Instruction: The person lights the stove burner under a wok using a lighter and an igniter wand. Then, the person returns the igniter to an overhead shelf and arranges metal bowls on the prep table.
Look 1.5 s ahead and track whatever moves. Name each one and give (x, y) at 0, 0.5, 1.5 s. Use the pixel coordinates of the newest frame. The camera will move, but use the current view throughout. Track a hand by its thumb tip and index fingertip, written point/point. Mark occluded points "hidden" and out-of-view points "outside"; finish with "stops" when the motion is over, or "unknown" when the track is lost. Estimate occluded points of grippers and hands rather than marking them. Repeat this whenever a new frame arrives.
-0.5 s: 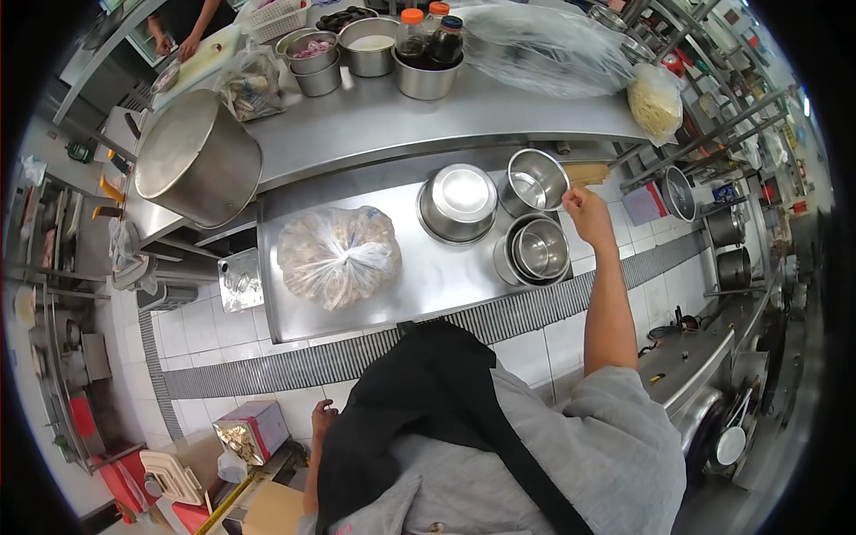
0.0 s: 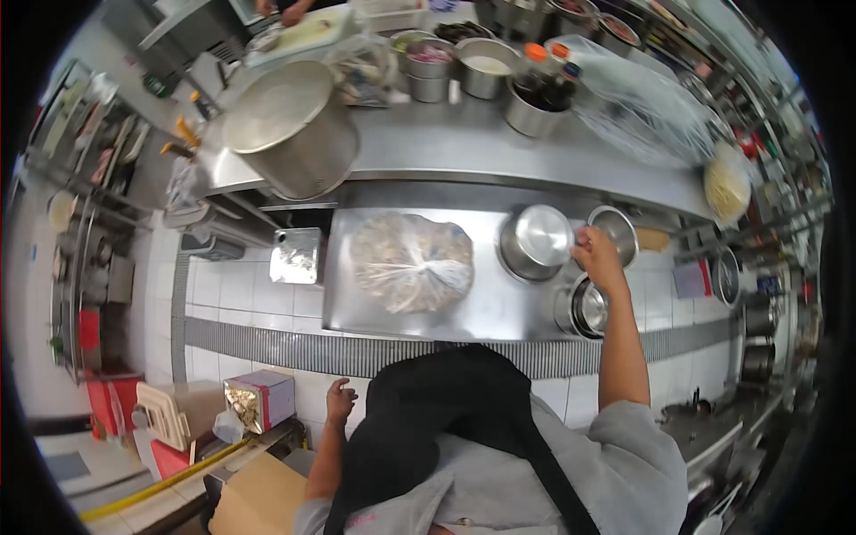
left hand: (348, 389)/(347, 378) (329, 344)/(333, 343) (342, 399)/(344, 392)
right hand: (578, 247)/(581, 238) (542, 283)/(539, 282) (553, 261)/(549, 266)

